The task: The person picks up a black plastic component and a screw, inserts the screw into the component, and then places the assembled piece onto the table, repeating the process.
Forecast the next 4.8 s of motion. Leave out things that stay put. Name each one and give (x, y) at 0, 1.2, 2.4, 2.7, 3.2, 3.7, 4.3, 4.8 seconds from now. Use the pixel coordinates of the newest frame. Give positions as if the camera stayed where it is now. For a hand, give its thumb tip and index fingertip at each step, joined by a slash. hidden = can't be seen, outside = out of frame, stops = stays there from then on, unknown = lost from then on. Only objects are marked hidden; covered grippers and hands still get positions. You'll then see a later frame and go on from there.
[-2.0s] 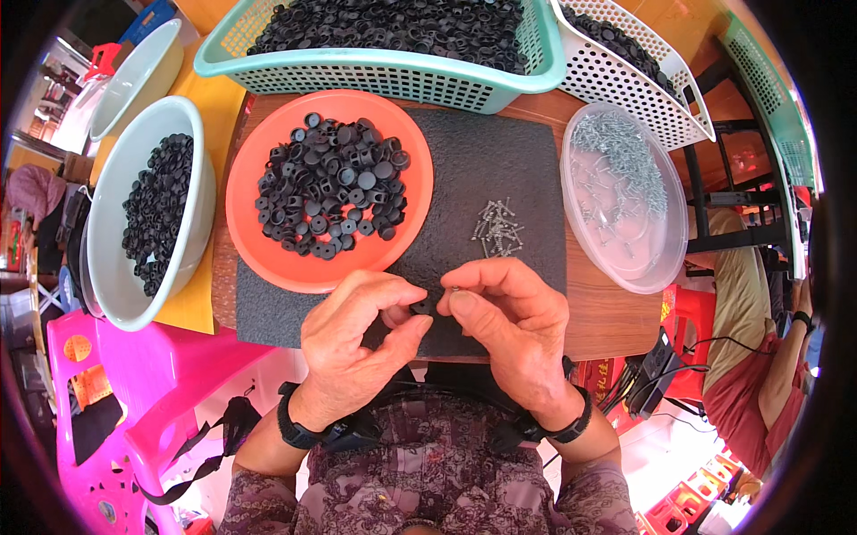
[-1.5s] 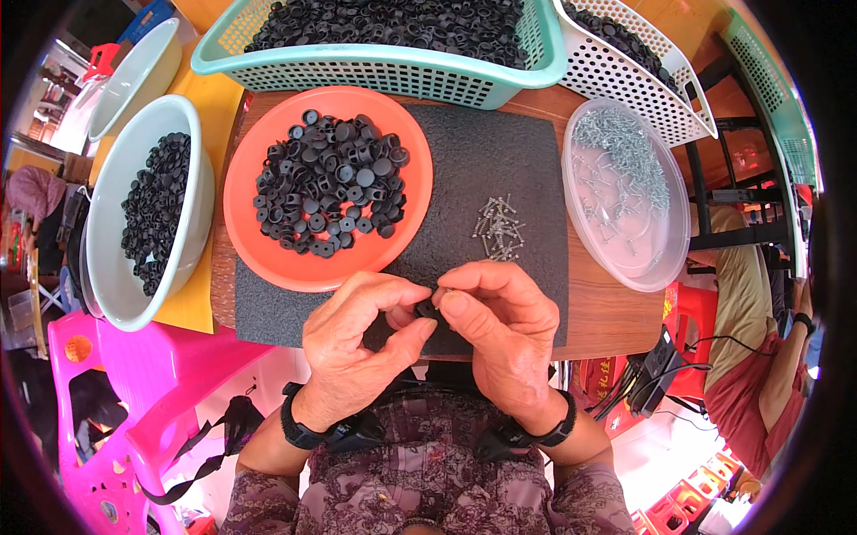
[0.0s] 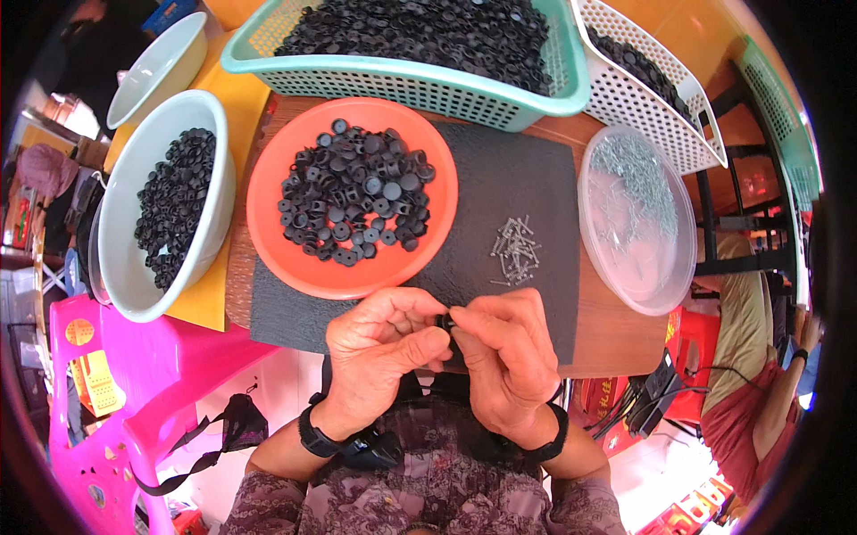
black plastic disc: (443, 322) (395, 342) (396, 342) (395, 341) (386, 336) (398, 324) (405, 320) (408, 322)
small metal screw: hidden (406, 341) (406, 344) (406, 344) (396, 336) (408, 322) (414, 317) (417, 321)
black plastic housing with square hole: hidden hidden hidden hidden (425, 287) (428, 329) (425, 327) (432, 329)
left hand: (444, 333)/(438, 306) (378, 345)/(393, 329) (378, 345)/(394, 327) (377, 344)/(393, 327) (368, 344)/(386, 320) (381, 333)/(390, 307) (387, 327)/(400, 301) (392, 330)/(402, 305)
right hand: (458, 329)/(461, 309) (416, 246)/(394, 229) (395, 211)/(369, 181) (383, 207)/(370, 186) (427, 313)/(418, 267) (427, 348)/(433, 312) (427, 341)/(431, 310) (436, 346)/(439, 314)

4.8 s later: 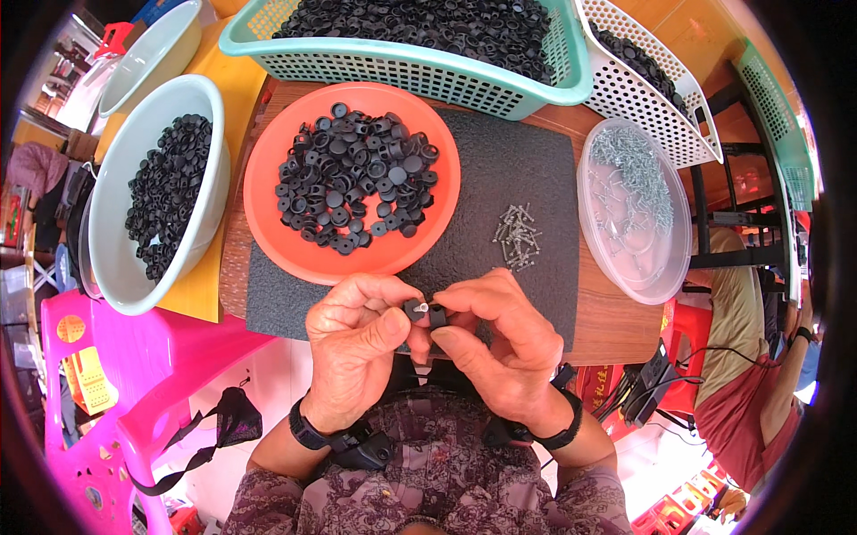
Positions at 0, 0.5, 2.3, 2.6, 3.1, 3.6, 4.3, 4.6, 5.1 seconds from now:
black plastic disc: (412, 309) (426, 316) (442, 320) (446, 322) hidden hidden hidden hidden hidden
black plastic housing with square hole: (437, 316) (447, 317) (454, 319) (458, 319) (460, 319) (462, 322) (463, 324) (462, 326) (455, 321)
left hand: (397, 317)/(406, 292) (418, 329)/(412, 296) (446, 337)/(429, 301) (451, 336)/(432, 304) (458, 344)/(441, 297) (463, 343)/(448, 298) (469, 340)/(448, 299) (466, 338)/(448, 294) (468, 341)/(460, 291)
right hand: (440, 333)/(445, 300) (447, 338)/(450, 299) (458, 333)/(461, 298) (461, 336)/(463, 302) (463, 335)/(467, 305) (467, 334)/(475, 313) (465, 336)/(473, 314) (464, 336)/(470, 318) (462, 333)/(464, 309)

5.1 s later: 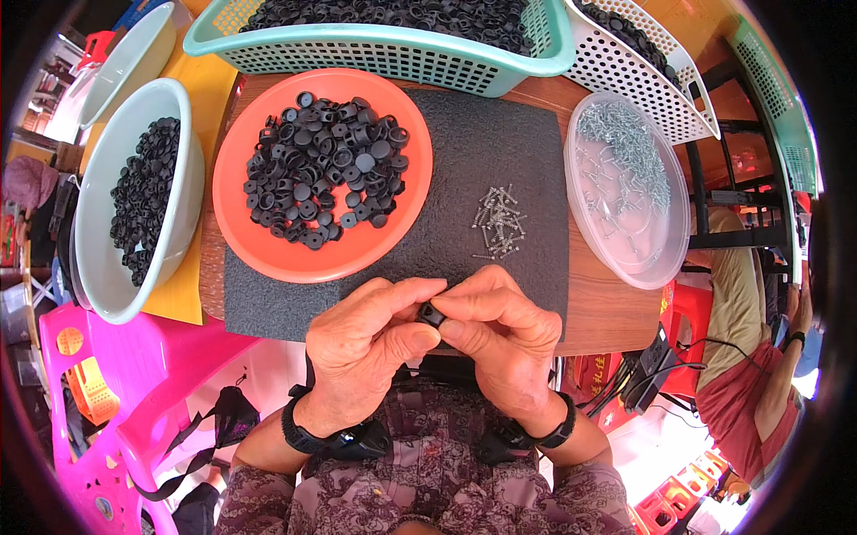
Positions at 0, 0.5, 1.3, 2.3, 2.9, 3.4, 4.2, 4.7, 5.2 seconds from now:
black plastic housing with square hole: (431, 316) (417, 305) (402, 301) hidden hidden hidden hidden hidden hidden
black plastic disc: hidden hidden hidden hidden hidden hidden (391, 274) (419, 290) (424, 321)
left hand: (445, 337)/(436, 283) (421, 321)/(418, 284) (383, 304)/(417, 287) (436, 320)/(448, 309) (292, 234)/(286, 217) (345, 229)/(343, 212) (380, 290)/(382, 264) (418, 307)/(408, 273) (431, 342)/(414, 304)
right hand: (441, 327)/(440, 303) (435, 327)/(428, 290) (421, 340)/(427, 285) (426, 344)/(444, 285) (691, 53)/(696, 45) (578, 156)/(582, 134) (409, 277)/(406, 258) (434, 290)/(428, 274) (437, 328)/(437, 309)

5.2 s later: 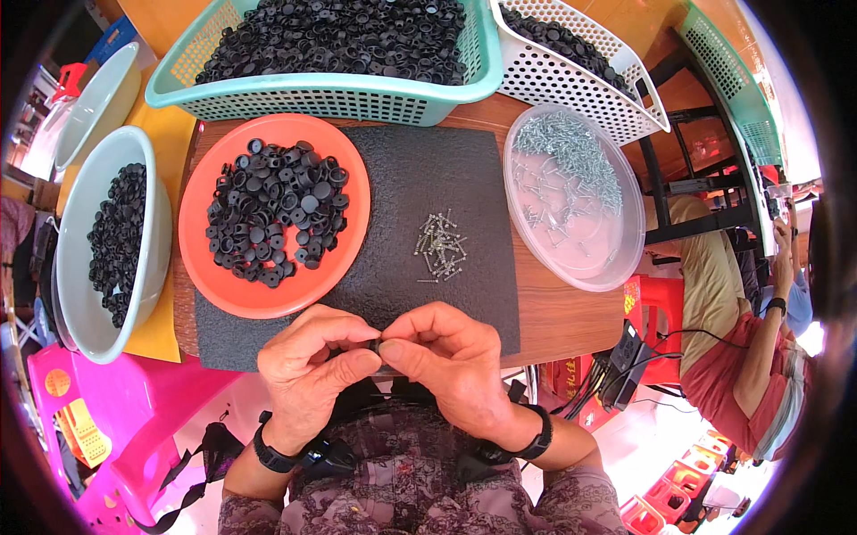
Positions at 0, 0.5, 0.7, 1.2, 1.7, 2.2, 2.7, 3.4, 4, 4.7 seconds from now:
black plastic disc: (376, 345) (373, 338) (374, 338) (373, 340) (366, 339) (374, 345) (368, 336) (349, 338) (344, 340) (326, 335)
small metal screw: (427, 281) (427, 281) (426, 286) (422, 298) (369, 343) hidden hidden (355, 337) (347, 341) (328, 335)
left hand: (384, 364)/(366, 330) (383, 357)/(365, 329) (379, 353)/(368, 324) (378, 352)/(365, 324) (357, 351)/(353, 318) (380, 355)/(369, 330) (368, 347)/(361, 320) (346, 349)/(340, 323) (340, 352)/(336, 326) (322, 346)/(318, 317)
right hand: (388, 350)/(388, 333) (451, 294)/(438, 278) (450, 297)/(428, 280) (437, 310)/(435, 298) (389, 348)/(382, 323) (382, 345)/(384, 318) (386, 342)/(391, 337) (348, 243)/(338, 220) (333, 218)/(327, 202) (345, 285)/(337, 252)

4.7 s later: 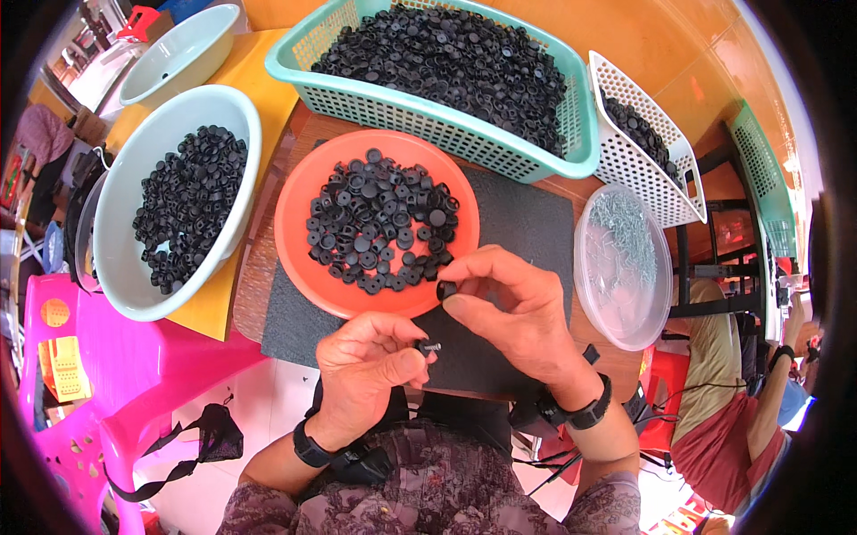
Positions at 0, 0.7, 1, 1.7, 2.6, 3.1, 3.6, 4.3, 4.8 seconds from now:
black plastic disc: (422, 348) (433, 340) (441, 344) (446, 342) (446, 346) (447, 348) (449, 348) hidden hidden
black plastic housing with square hole: (446, 290) (458, 336) (454, 342) (460, 341) (462, 343) (461, 341) (460, 344) (461, 348) (463, 352)
left hand: (420, 356)/(415, 330) (432, 347)/(420, 323) (441, 359)/(431, 330) (449, 357)/(438, 327) (452, 360)/(441, 333) (455, 359)/(442, 336) (458, 359)/(443, 335) (464, 364)/(442, 345) (464, 366)/(443, 351)
right hand: (450, 306)/(449, 277) (472, 335)/(456, 317) (468, 333)/(453, 323) (470, 349)/(458, 325) (474, 340)/(454, 326) (468, 344)/(454, 324) (466, 356)/(459, 326) (463, 361)/(458, 332) (465, 363)/(461, 335)

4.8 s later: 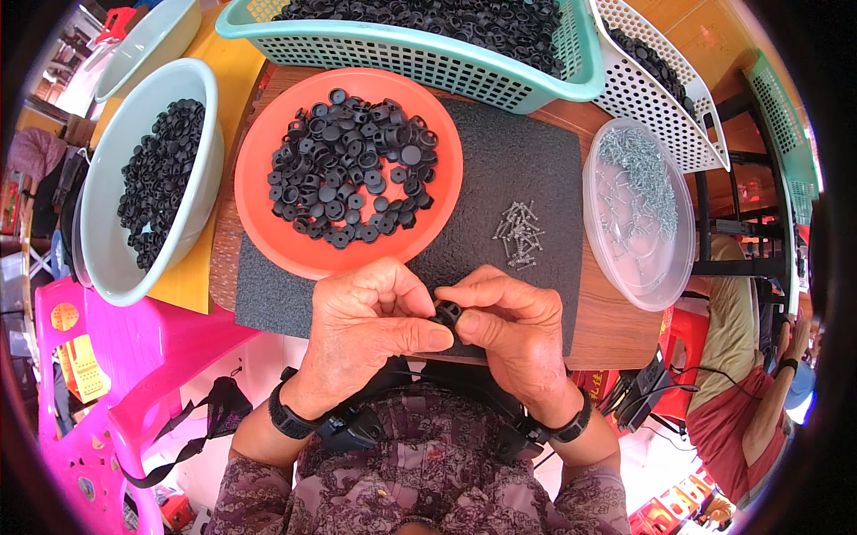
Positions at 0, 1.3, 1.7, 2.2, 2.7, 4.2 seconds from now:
black plastic housing with square hole: (449, 313) (452, 317) (448, 317) (448, 310) (443, 303) (427, 321)
left hand: (449, 331)/(424, 313) (456, 337)/(429, 310) (452, 335)/(425, 293) (458, 336)/(449, 271) (456, 328)/(445, 289) (430, 333)/(431, 301)
right hand: (454, 325)/(446, 293) (452, 326)/(448, 296) (451, 324)/(444, 297) (456, 318)/(456, 303) (452, 318)/(457, 299) (417, 367)/(445, 290)

